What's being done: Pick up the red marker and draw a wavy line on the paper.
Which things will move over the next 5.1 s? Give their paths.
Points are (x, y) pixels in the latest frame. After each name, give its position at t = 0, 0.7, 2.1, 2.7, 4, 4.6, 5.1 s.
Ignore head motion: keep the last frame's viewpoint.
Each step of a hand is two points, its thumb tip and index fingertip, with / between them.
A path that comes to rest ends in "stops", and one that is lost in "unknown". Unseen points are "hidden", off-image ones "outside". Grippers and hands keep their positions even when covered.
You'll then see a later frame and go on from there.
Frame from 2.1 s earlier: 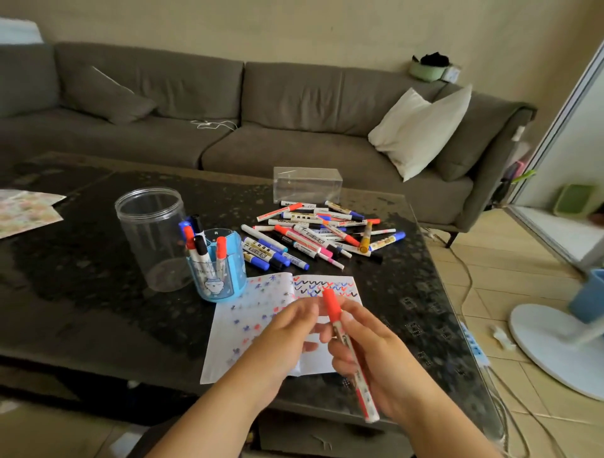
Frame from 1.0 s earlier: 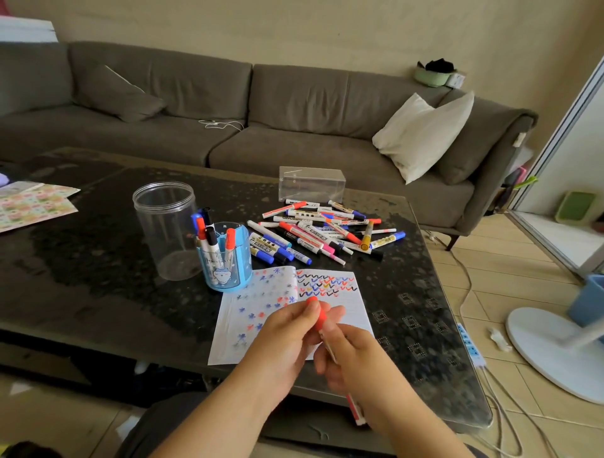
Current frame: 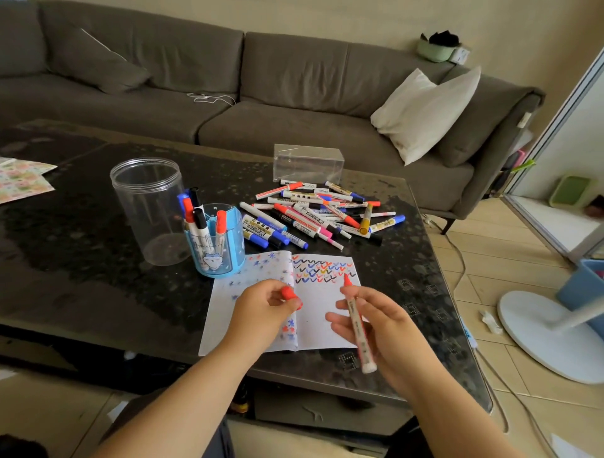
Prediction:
red marker: (359, 326) (376, 274) (385, 271) (383, 269) (366, 262) (325, 251) (262, 252)
red marker cap: (290, 296) (305, 298) (305, 296) (305, 293) (319, 269) (297, 252) (254, 244)
left hand: (300, 296)/(296, 293) (315, 303)/(308, 298) (315, 298)/(308, 294) (312, 290)/(307, 283) (322, 267)/(328, 263) (304, 249)/(306, 243) (249, 243)/(246, 241)
right hand: (357, 300)/(337, 292) (346, 263)/(348, 271) (359, 263)/(364, 273) (361, 263)/(364, 272) (338, 247)/(348, 264) (323, 247)/(317, 267) (248, 252)/(249, 247)

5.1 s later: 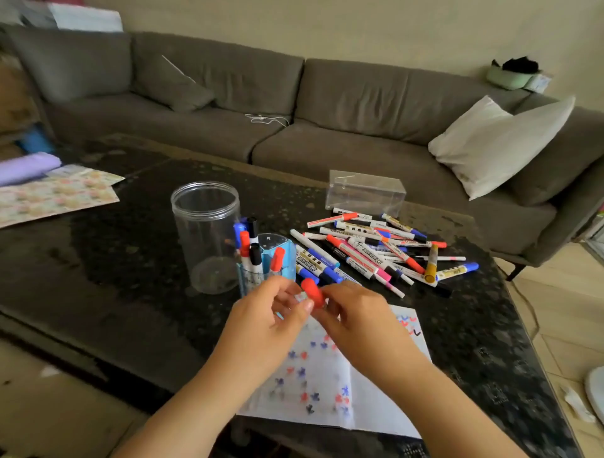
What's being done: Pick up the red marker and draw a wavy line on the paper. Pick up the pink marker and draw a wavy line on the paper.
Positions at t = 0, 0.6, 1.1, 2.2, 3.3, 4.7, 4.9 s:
red marker: (319, 300) (280, 239) (252, 251) stops
red marker cap: (312, 291) (293, 218) (251, 240) stops
thin white pen with pink band: (379, 279) (379, 279) (379, 279) (431, 293) (425, 373) (451, 343) (452, 342)
small white pen cap: (397, 292) (397, 292) (397, 292) (453, 271) (359, 303) (390, 356) (390, 356)
blue pen holder: (269, 264) (268, 278) (266, 273) (270, 276) stops
left hand: (311, 294)/(308, 292) (250, 285)/(247, 256) (275, 298)/(278, 280) (377, 302)/(380, 299) (366, 299)/(371, 301) (394, 350)/(392, 350) (395, 350)/(392, 348)
right hand: (307, 303)/(307, 295) (275, 229)/(280, 233) (308, 254)/(308, 249) (436, 278)/(434, 284) (410, 337)/(399, 348) (417, 331)/(434, 349) (422, 331)/(439, 348)

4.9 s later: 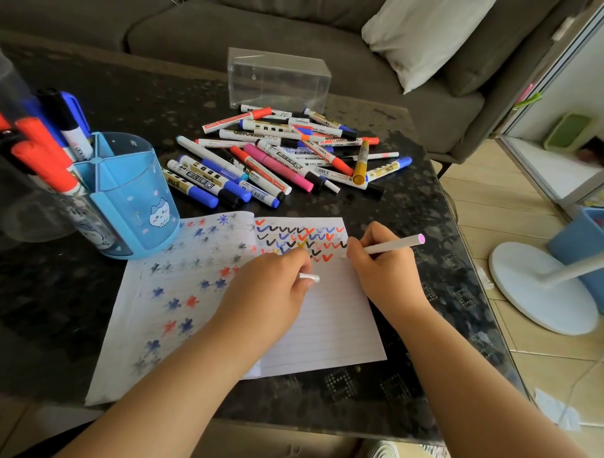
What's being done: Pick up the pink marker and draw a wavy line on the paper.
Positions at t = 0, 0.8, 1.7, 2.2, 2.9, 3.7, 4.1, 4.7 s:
thin white pen with pink band: (382, 247) (397, 222) (372, 224) (374, 216) hidden hidden hidden hidden
small white pen cap: (310, 278) (315, 236) (315, 243) (316, 235) hidden hidden hidden hidden
left hand: (315, 270)/(312, 268) (315, 233)/(321, 235) (314, 240)/(322, 251) (318, 233)/(326, 247) unknown
right hand: (349, 241)/(368, 258) (363, 208)/(369, 230) (373, 205)/(341, 225) (378, 195)/(359, 221) unknown

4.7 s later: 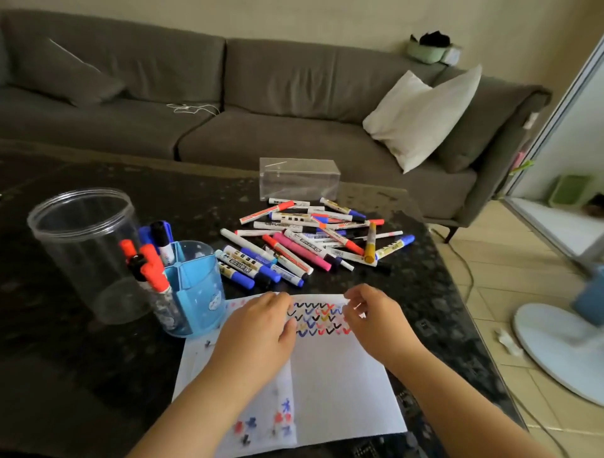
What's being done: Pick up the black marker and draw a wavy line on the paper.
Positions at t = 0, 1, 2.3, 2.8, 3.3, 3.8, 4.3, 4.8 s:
black marker: (310, 246) (316, 257) (365, 328) (353, 356) (372, 344) (408, 312) (406, 318) (402, 318)
black marker cap: (331, 260) (331, 275) (377, 284) (328, 299) (298, 297) (318, 326) (334, 344) (334, 343)
left hand: (298, 306)/(300, 293) (314, 294)/(313, 282) (332, 296)/(329, 303) (331, 294)/(349, 301) (307, 293)/(311, 300) (327, 325)/(328, 314) (341, 341)/(339, 332) (341, 340)/(339, 329)
right hand: (343, 303)/(341, 292) (317, 279)/(332, 263) (360, 293)/(343, 299) (331, 306)/(318, 336) (354, 313)/(349, 291) (364, 303)/(364, 314) (367, 311)/(382, 328) (369, 318)/(386, 331)

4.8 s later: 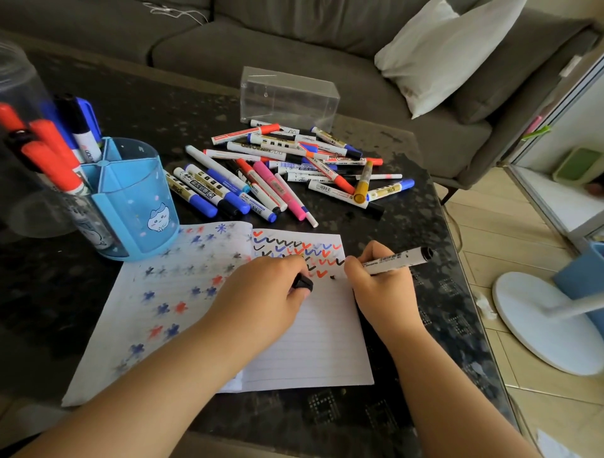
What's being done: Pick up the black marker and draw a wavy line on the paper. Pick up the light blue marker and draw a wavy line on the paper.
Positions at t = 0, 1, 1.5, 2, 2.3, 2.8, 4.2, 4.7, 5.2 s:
black marker: (389, 263) (384, 247) (375, 251) (342, 235) (96, 286) hidden hidden hidden hidden
black marker cap: (303, 282) (316, 264) (313, 270) (278, 239) outside hidden hidden hidden hidden
thin white pen with blue band: (296, 200) (296, 200) (296, 200) (296, 200) (296, 200) (296, 200) (296, 200) (306, 199) (360, 304)
small white pen cap: (312, 220) (312, 220) (312, 220) (312, 220) (312, 220) (312, 220) (312, 220) (327, 213) (353, 236)
left hand: (312, 280)/(311, 268) (321, 266)/(336, 266) (321, 273)/(333, 270) (275, 233)/(274, 202) outside unknown
right hand: (350, 260)/(367, 276) (346, 229)/(367, 255) (377, 222)/(391, 251) (348, 214)/(328, 243) (85, 282)/(91, 289) unknown

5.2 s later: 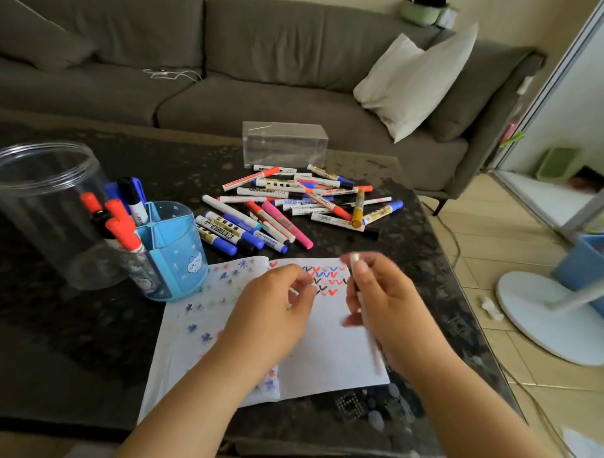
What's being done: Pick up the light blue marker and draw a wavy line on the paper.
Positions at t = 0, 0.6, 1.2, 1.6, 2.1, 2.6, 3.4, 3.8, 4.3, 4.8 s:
thin white pen with blue band: (367, 314) (347, 329) (341, 302) (374, 303) (393, 273) (377, 277) (385, 265) (378, 262) (351, 267) (261, 245)
small white pen cap: (355, 261) (323, 270) (277, 256) (278, 271) (307, 301) (307, 310) (311, 276) (316, 271) (313, 280) (237, 252)
left hand: (314, 280)/(318, 276) (321, 262)/(348, 270) (276, 244)/(285, 248) (292, 271)/(293, 270) (313, 299)/(315, 294) (312, 305)/(313, 306) (303, 277)/(310, 274) (309, 277)/(317, 270) (308, 281)/(313, 279) (231, 243)/(237, 249)
right hand: (354, 261)/(337, 267) (325, 275)/(311, 286) (322, 292)/(322, 320) (359, 272)/(344, 264) (354, 273)/(354, 285) (345, 278)/(350, 286) (354, 263)/(347, 267) (347, 257)/(348, 268) (333, 263)/(321, 273) (274, 293)/(271, 262)

